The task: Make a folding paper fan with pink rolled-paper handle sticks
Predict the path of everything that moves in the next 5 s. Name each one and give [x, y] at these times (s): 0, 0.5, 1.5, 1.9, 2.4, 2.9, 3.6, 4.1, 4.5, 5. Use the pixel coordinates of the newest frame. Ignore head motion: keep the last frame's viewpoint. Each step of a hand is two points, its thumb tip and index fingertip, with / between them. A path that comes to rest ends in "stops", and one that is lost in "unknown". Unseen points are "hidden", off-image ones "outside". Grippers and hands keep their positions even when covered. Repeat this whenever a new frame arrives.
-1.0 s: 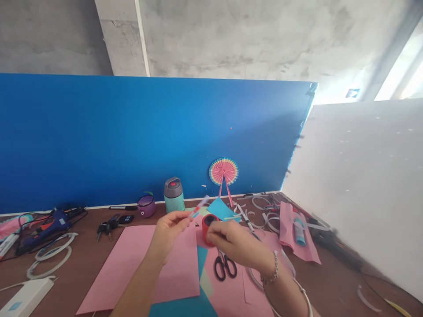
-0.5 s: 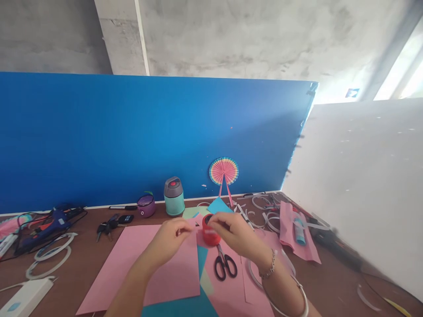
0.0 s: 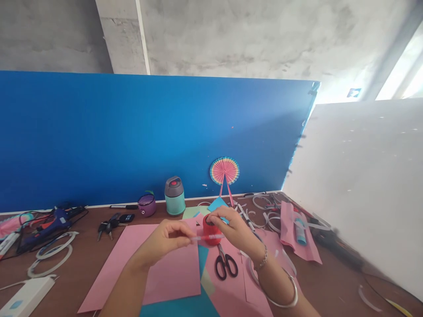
folded pink and blue paper strip: [205, 238] [192, 192] [180, 168] [169, 178] [154, 167] [208, 220] [204, 210] [209, 249] [205, 217] [204, 194]
length of red thread: hidden hidden [201, 180] [203, 179] [185, 181] hidden hidden hidden hidden hidden
left hand: [192, 237]/[193, 237] [186, 199]/[189, 198] [165, 173]/[175, 172] [155, 180]/[157, 176] [145, 179]/[147, 176] [190, 217]/[195, 222] [197, 216]/[202, 218] [207, 234]/[208, 234] [196, 222]/[197, 221] [196, 210]/[198, 208]
right hand: [212, 216]/[210, 228] [203, 205]/[198, 212] [223, 188]/[216, 196] [233, 180]/[233, 192] [237, 193]/[228, 177] [224, 211]/[225, 227] [221, 212]/[226, 226] [216, 217]/[221, 232] [214, 218]/[215, 230] [213, 218]/[216, 231]

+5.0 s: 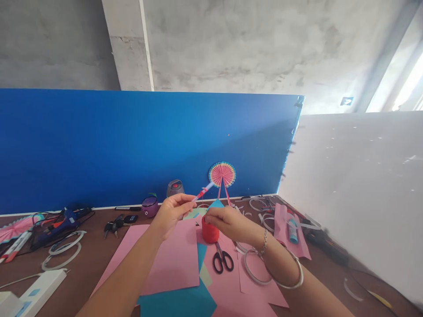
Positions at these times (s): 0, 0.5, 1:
folded pink and blue paper strip: [202, 193] [201, 212] [208, 224]
left hand: [195, 206]/[198, 205] [199, 216]/[201, 218] [198, 216]/[199, 217]
right hand: [211, 213]/[213, 226] [212, 207]/[212, 218] [213, 200]/[213, 209]

